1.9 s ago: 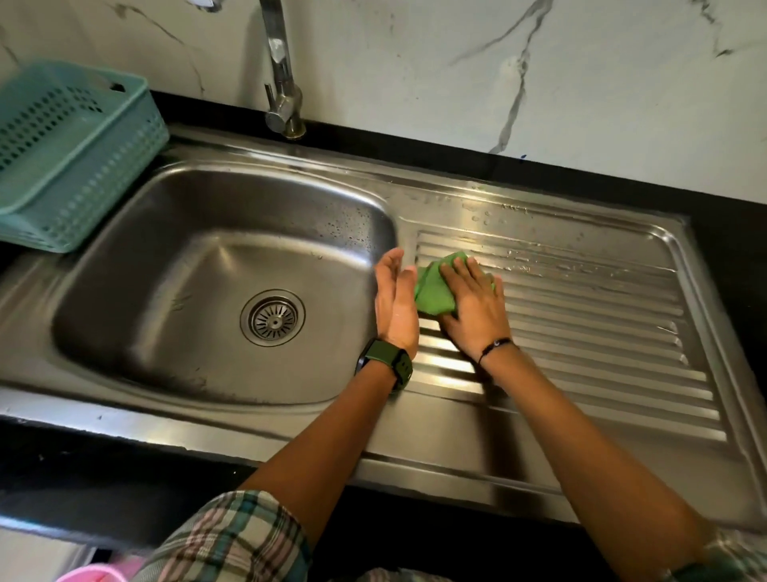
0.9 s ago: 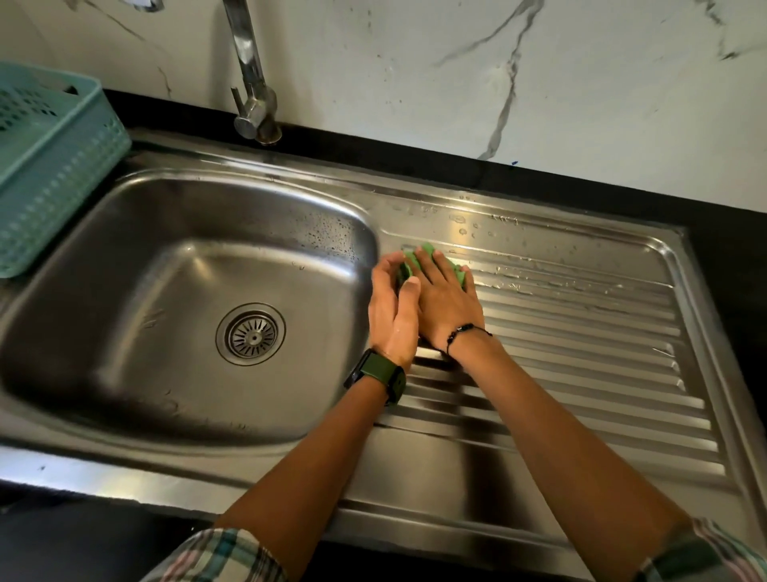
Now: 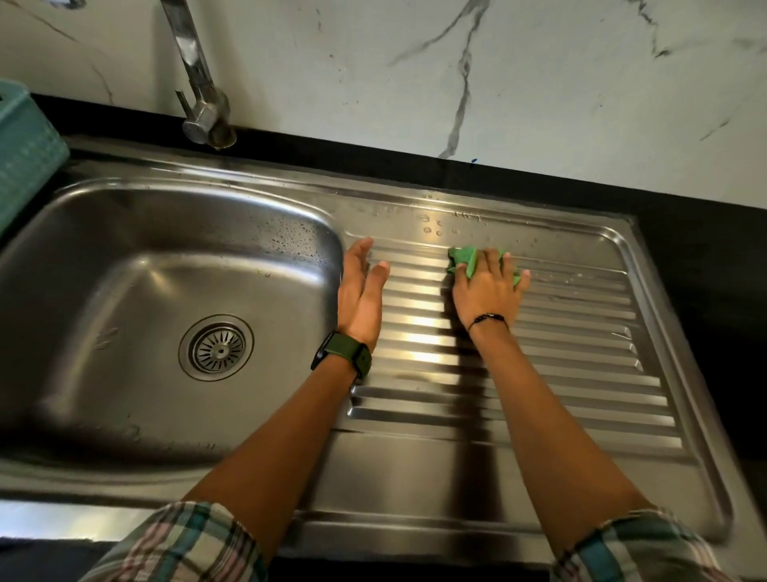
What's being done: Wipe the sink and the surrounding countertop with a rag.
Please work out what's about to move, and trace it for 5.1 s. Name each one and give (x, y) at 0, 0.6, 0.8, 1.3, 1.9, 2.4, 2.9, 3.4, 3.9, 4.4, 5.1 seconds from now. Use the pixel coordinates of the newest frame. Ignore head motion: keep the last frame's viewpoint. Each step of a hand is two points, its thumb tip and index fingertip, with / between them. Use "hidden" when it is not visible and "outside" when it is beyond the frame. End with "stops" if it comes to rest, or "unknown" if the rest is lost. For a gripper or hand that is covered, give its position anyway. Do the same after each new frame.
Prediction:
green cleaning rag: (475, 263) (407, 255) (488, 270) (554, 278) (464, 258) (596, 282) (603, 283) (503, 274) (605, 278) (462, 262) (424, 250)
left hand: (385, 266)/(376, 240) (398, 269)/(393, 240) (428, 260)/(417, 228) (460, 261)/(452, 236) (456, 254)/(443, 226) (471, 261)/(454, 231) (484, 264)/(470, 237) (482, 266)/(471, 240) (478, 262)/(470, 238) (471, 258)/(462, 231) (345, 209)/(344, 200)
right hand: (462, 265)/(478, 247) (390, 277)/(390, 238) (482, 285)/(482, 248) (540, 282)/(547, 257) (436, 289)/(435, 248) (596, 289)/(597, 264) (587, 291)/(605, 270) (494, 298)/(495, 267) (588, 286)/(617, 281) (456, 271)/(455, 258) (419, 268)/(438, 251)

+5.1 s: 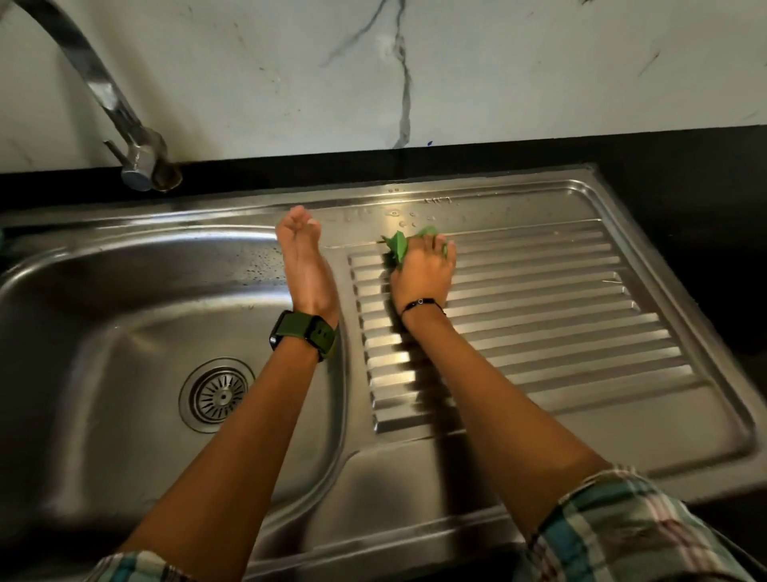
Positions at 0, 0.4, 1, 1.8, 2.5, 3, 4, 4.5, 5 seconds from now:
green cleaning rag: (405, 245) (382, 232) (339, 239) (469, 208) (552, 182) (480, 196) (531, 179) (427, 197) (405, 169)
left hand: (319, 225)/(315, 215) (336, 255)/(333, 237) (333, 243)/(326, 218) (432, 241)/(406, 201) (439, 245)/(409, 199) (440, 243)/(410, 202) (404, 225)/(372, 191) (346, 203)/(320, 184) (336, 203)/(314, 182)
right hand: (404, 264)/(418, 242) (373, 245)/(375, 235) (324, 251)/(326, 250) (464, 213)/(473, 193) (547, 190)/(558, 190) (474, 203)/(475, 192) (532, 195)/(535, 180) (426, 211)/(437, 196) (400, 168)/(408, 164)

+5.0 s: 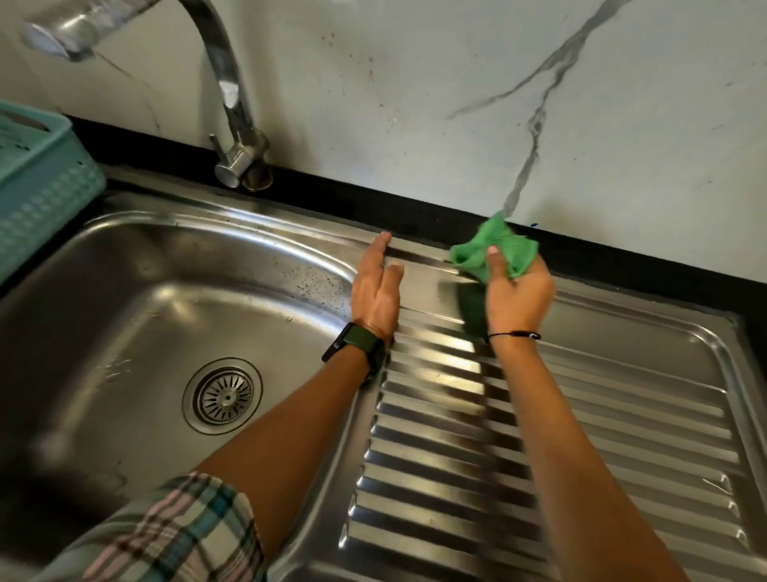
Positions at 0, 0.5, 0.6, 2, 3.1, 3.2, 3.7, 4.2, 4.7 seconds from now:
green cleaning rag: (494, 250) (437, 245) (402, 239) (409, 238) (385, 276) (413, 304) (408, 258) (389, 281) (303, 237)
left hand: (402, 265)/(390, 231) (399, 264)/(392, 228) (394, 257)/(384, 223) (407, 244)/(389, 218) (396, 287)/(367, 247) (396, 285)/(370, 250) (404, 281)/(383, 241) (353, 259)/(342, 228) (223, 240)/(225, 214)
right hand: (487, 248)/(499, 245) (436, 255)/(449, 236) (399, 236)/(403, 228) (409, 253)/(400, 227) (378, 309)/(378, 256) (396, 331)/(402, 273) (377, 299)/(367, 252) (376, 301)/(380, 258) (311, 272)/(315, 256)

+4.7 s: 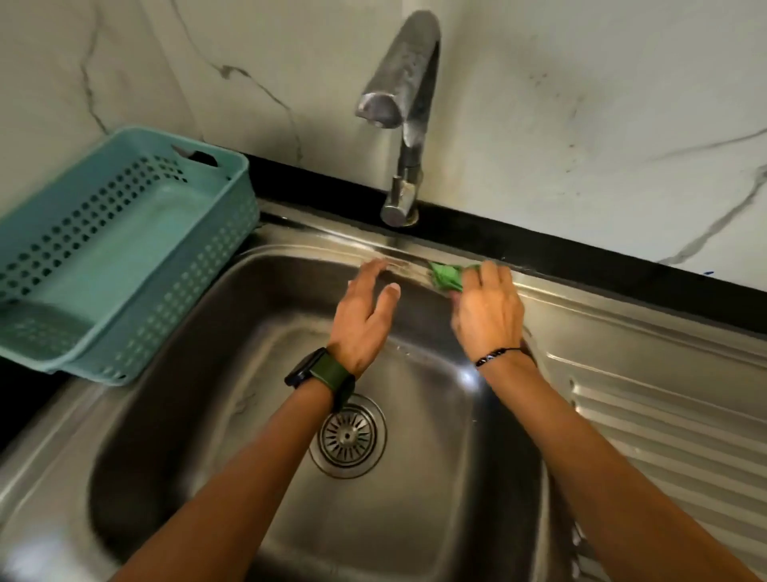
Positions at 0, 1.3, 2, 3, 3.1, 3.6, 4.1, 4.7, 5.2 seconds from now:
green cleaning rag: (454, 277) (288, 205) (309, 232) (356, 253) (365, 255) (292, 225) (505, 295) (472, 260) (715, 367)
left hand: (393, 284)/(390, 254) (270, 258)/(260, 220) (264, 272)/(257, 219) (265, 272)/(279, 228) (267, 273)/(280, 230) (263, 272)/(268, 236) (267, 260)/(264, 265) (442, 291)/(451, 252) (628, 383)/(600, 334)
right hand: (462, 316)/(468, 299) (284, 244)/(267, 212) (316, 251)/(294, 221) (365, 278)/(344, 241) (370, 282)/(351, 243) (283, 261)/(267, 218) (498, 326)/(485, 275) (462, 307)/(432, 263) (682, 377)/(687, 341)

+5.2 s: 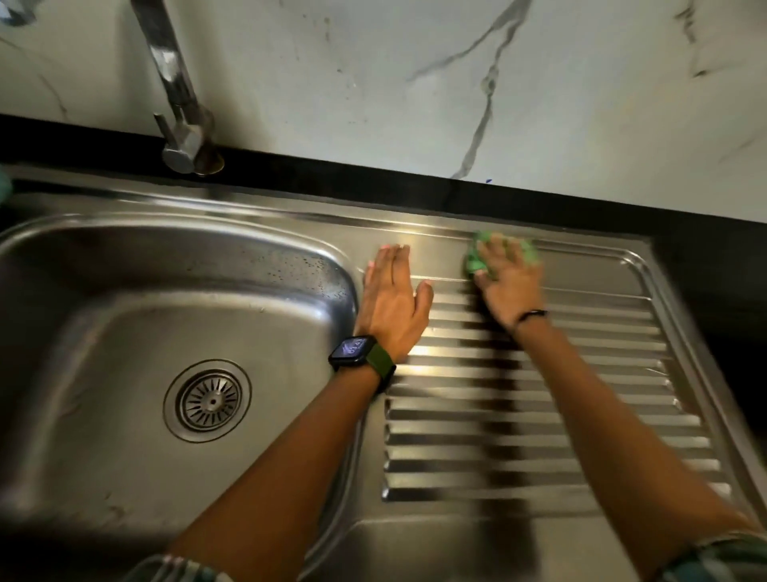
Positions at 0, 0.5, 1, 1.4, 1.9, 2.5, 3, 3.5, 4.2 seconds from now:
green cleaning rag: (496, 254) (545, 260) (454, 285) (627, 337) (396, 368) (561, 447) (545, 539) (719, 562) outside
left hand: (424, 279)/(404, 244) (436, 283)/(407, 245) (405, 276)/(404, 250) (414, 293)/(420, 278) (375, 365)/(387, 338) (439, 453)/(421, 403) (491, 495)/(467, 440) (476, 508)/(465, 462) outside
right hand: (476, 268)/(478, 239) (551, 280)/(538, 243) (441, 306)/(442, 267) (616, 359)/(620, 324) (359, 417)/(353, 361) (546, 474)/(549, 422) (547, 575)/(529, 513) outside/(696, 525) outside

